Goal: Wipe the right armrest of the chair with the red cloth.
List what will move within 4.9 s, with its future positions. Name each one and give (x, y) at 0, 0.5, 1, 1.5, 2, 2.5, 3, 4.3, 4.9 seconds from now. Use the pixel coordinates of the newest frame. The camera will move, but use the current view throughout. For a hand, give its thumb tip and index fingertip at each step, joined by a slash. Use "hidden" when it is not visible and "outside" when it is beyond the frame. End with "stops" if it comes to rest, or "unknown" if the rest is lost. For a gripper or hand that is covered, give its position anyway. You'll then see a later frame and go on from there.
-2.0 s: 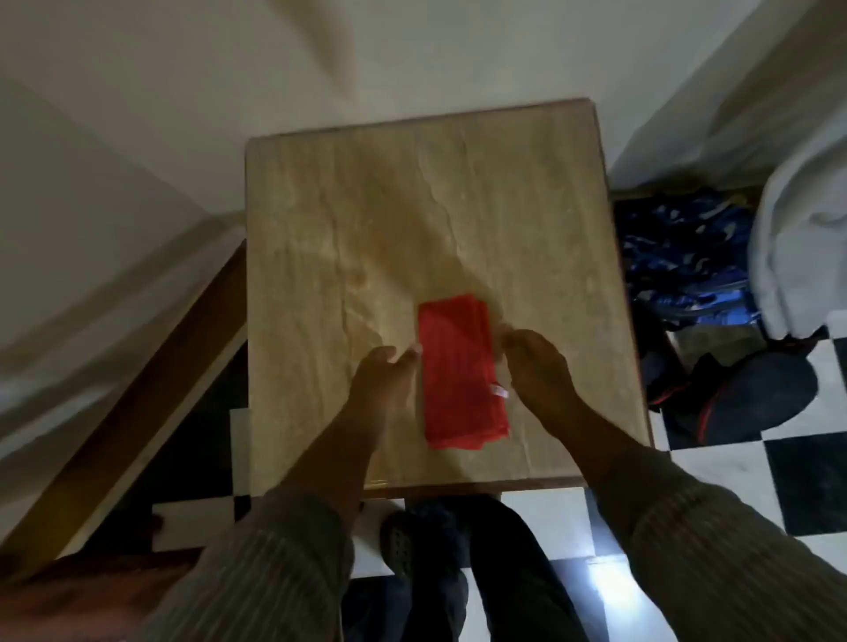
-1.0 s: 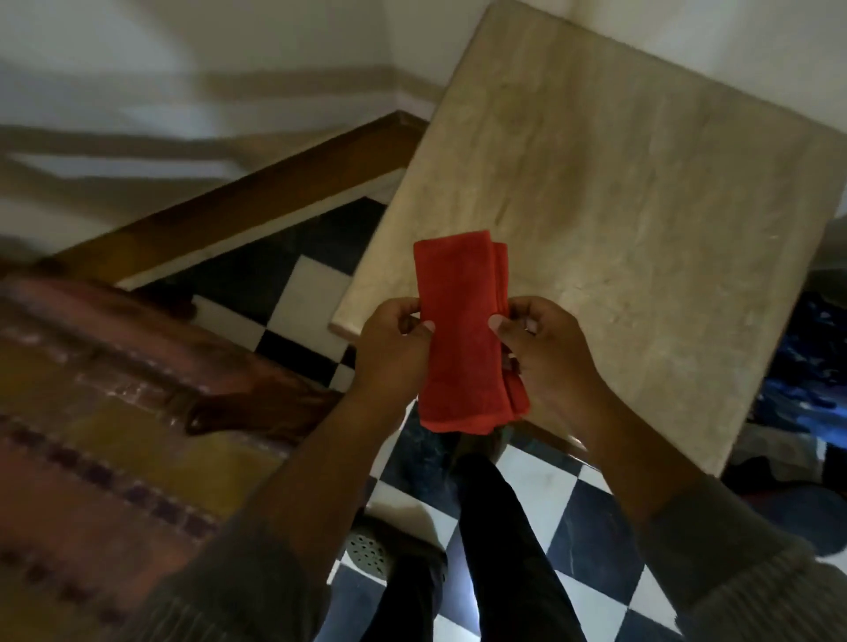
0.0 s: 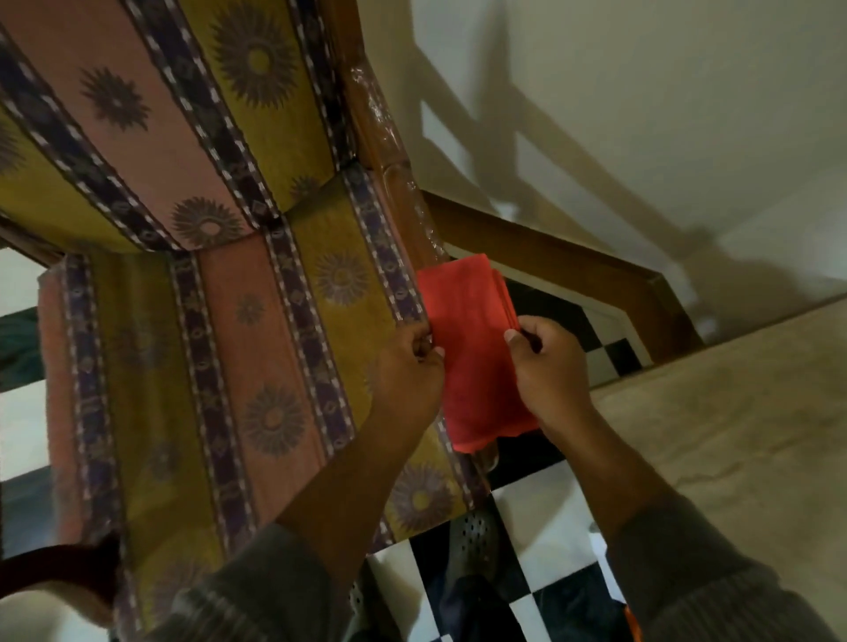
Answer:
red cloth: (476, 352) (459, 345) (439, 301) (437, 293) (432, 279) (423, 258) (420, 249) (453, 332) (459, 344)
left hand: (436, 345)/(437, 322) (412, 355)/(383, 325) (421, 364)/(382, 321) stops
right hand: (511, 326)/(513, 310) (429, 351)/(436, 291) (410, 294)/(419, 232) (403, 289)/(413, 231) (402, 263)/(413, 210) (388, 255)/(392, 210) (395, 232)/(411, 180) (421, 354)/(420, 291) (430, 361)/(428, 300)

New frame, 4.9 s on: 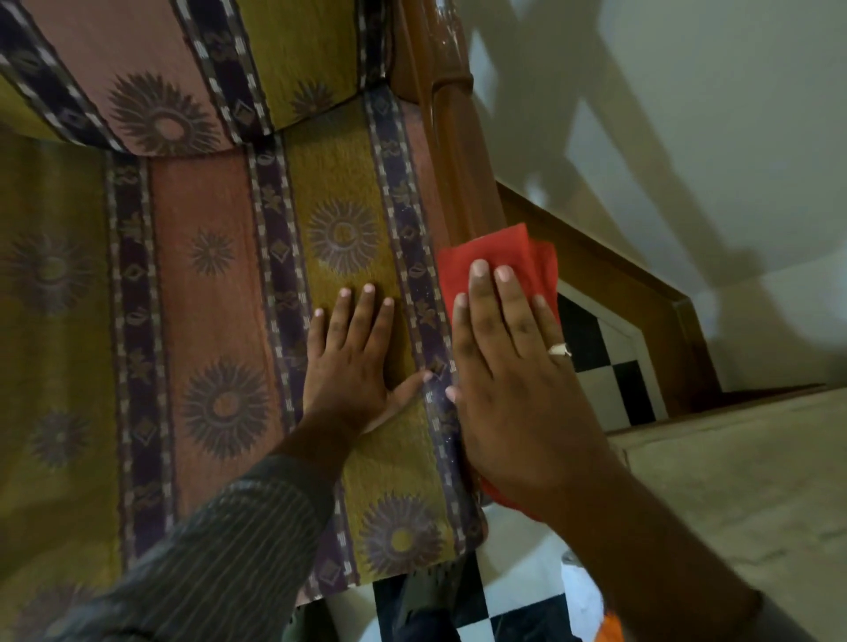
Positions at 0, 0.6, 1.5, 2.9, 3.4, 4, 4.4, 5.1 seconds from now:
red cloth: (507, 364) (504, 349) (462, 176) (427, 34) (429, 34) (423, 25) (434, 46) (431, 27)
left hand: (428, 368)/(384, 300) (425, 367)/(383, 299) (393, 257)/(355, 190) (395, 213)/(354, 142) (390, 203)/(353, 139) (391, 207)/(353, 144) (388, 210)/(353, 150) (388, 211)/(354, 152)
right hand: (453, 375)/(469, 290) (452, 344)/(476, 253) (414, 132)/(450, 47) outside outside outside (373, 11)/outside outside

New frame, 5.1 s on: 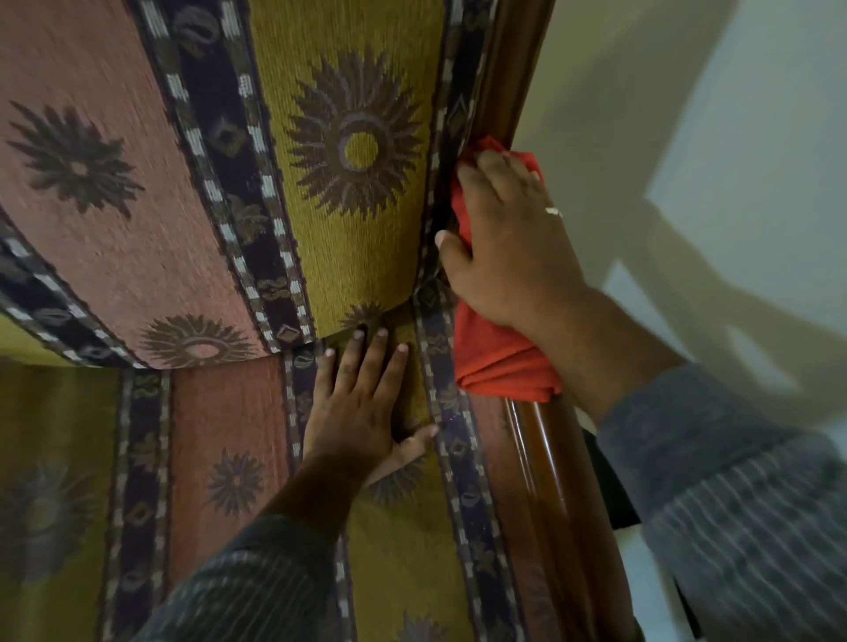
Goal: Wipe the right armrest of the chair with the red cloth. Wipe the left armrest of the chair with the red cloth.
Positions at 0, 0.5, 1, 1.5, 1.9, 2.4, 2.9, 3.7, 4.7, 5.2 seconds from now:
red cloth: (503, 271) (510, 306) (527, 392) (541, 434) (501, 287) (536, 389) (572, 527) (591, 596) outside outside
left hand: (436, 425)/(397, 347) (433, 427)/(395, 348) (435, 425)/(397, 346) (436, 425)/(398, 345) (437, 426)/(398, 344) (437, 426)/(397, 346) (433, 425)/(395, 344) (444, 464)/(402, 382) outside outside
right hand: (438, 230)/(464, 158) (453, 274)/(478, 194) (473, 359)/(495, 274) (494, 378)/(529, 294) (464, 238)/(498, 168) (486, 329)/(523, 246) (507, 481)/(549, 384) (533, 521)/(587, 431) outside/(658, 604) outside

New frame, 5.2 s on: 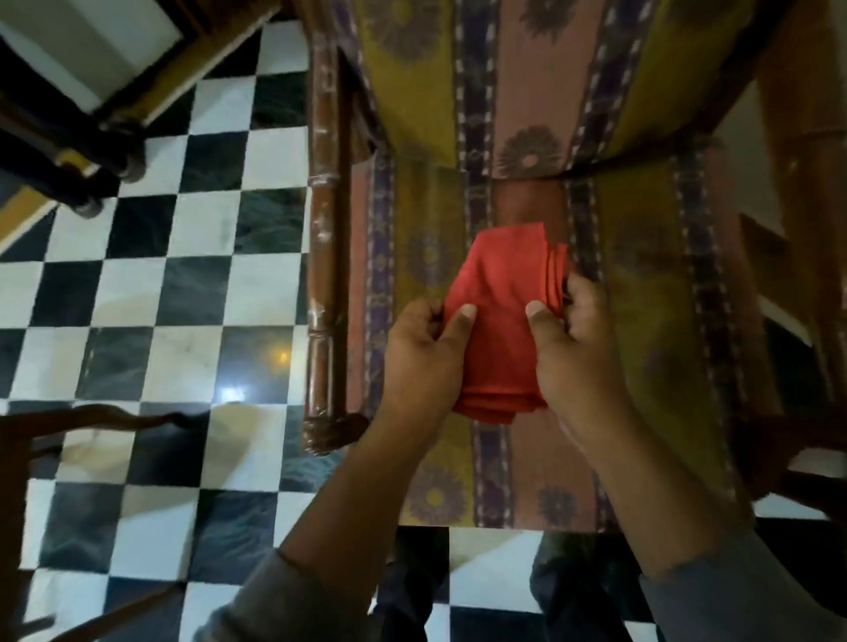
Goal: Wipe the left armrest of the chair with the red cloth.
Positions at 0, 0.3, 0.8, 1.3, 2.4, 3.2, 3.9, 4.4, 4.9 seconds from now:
red cloth: (506, 323) (296, 332) (316, 367) (322, 373) (329, 344) (328, 264) (332, 204) (327, 187) (337, 114)
left hand: (472, 301)/(468, 315) (254, 342)/(252, 351) (321, 332)/(300, 286) (350, 338)/(330, 287) (337, 293)/(304, 243) (353, 258)/(333, 206) (360, 200)/(344, 135) (350, 170)/(322, 119) (353, 86)/(322, 35)
right hand: (532, 299)/(547, 267) (322, 321)/(354, 274) (331, 365)/(361, 341) (407, 357)/(415, 322) (406, 366)/(418, 322) (407, 366)/(417, 322) (392, 361)/(405, 313) (374, 288)/(400, 242) (379, 292)/(401, 244)

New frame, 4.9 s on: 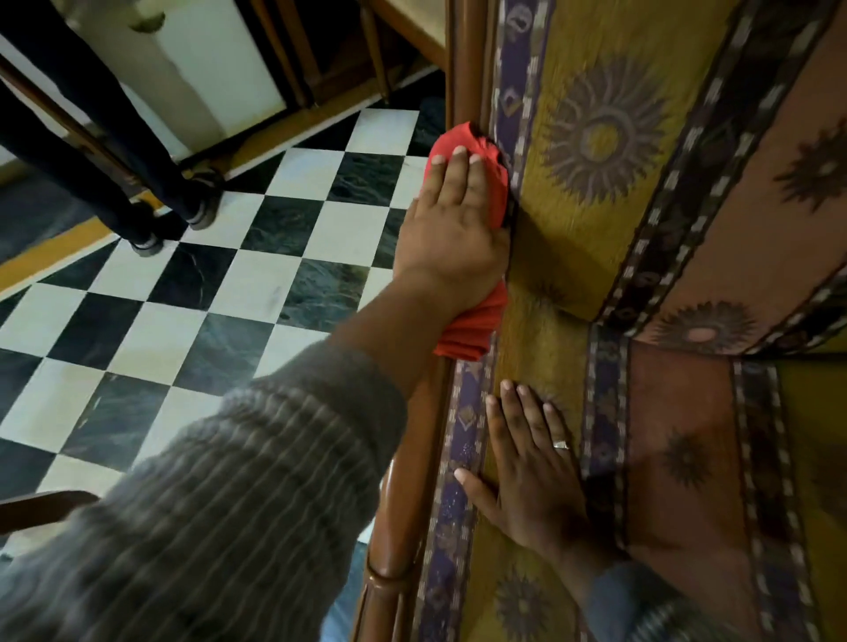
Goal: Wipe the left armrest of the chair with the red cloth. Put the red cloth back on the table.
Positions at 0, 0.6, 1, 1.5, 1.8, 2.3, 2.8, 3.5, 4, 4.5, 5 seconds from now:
red cloth: (466, 242) (464, 242) (441, 345) (465, 243) (461, 238) (457, 269) (435, 363) (409, 477) (404, 528) (388, 615) outside
left hand: (500, 216)/(471, 150) (492, 216)/(466, 154) (478, 329)/(460, 256) (506, 216)/(462, 142) (507, 218)/(452, 146) (509, 263)/(482, 193) (489, 367)/(457, 285) (472, 501)/(437, 394) (461, 539)/(432, 440) (328, 590)/(303, 523) outside
right hand: (461, 465)/(498, 399) (461, 465)/(498, 398) (461, 464)/(498, 401) (461, 465)/(500, 399) (461, 465)/(498, 398) (461, 464)/(498, 397) (461, 467)/(501, 406) (444, 526)/(478, 453) (455, 534)/(479, 474) (469, 565)/(447, 553) outside

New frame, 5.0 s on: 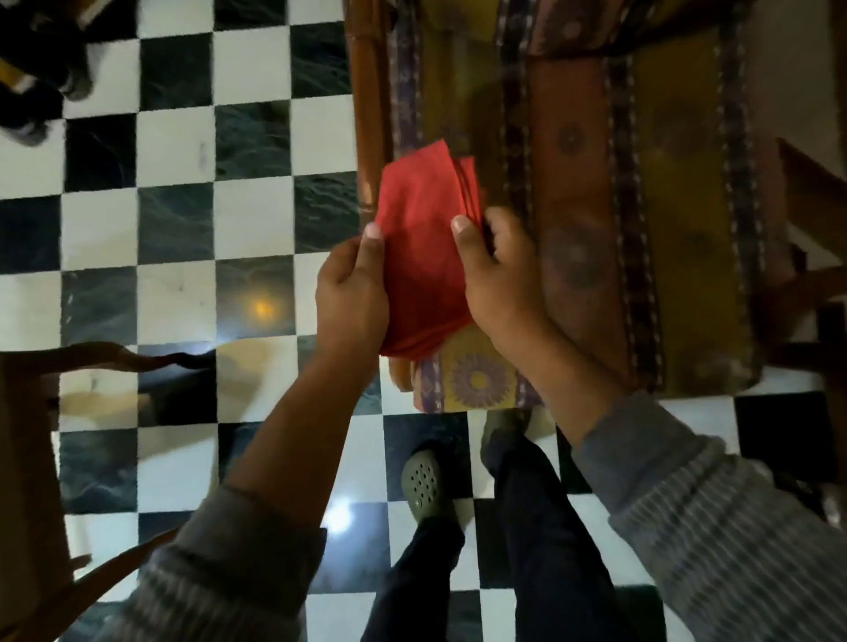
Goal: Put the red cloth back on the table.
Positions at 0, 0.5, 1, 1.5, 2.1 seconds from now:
red cloth: (423, 249) (762, 374) outside outside outside
left hand: (372, 222)/(395, 241) (737, 320)/(740, 323) outside outside outside
right hand: (456, 215)/(458, 239) outside/(839, 341) outside outside outside

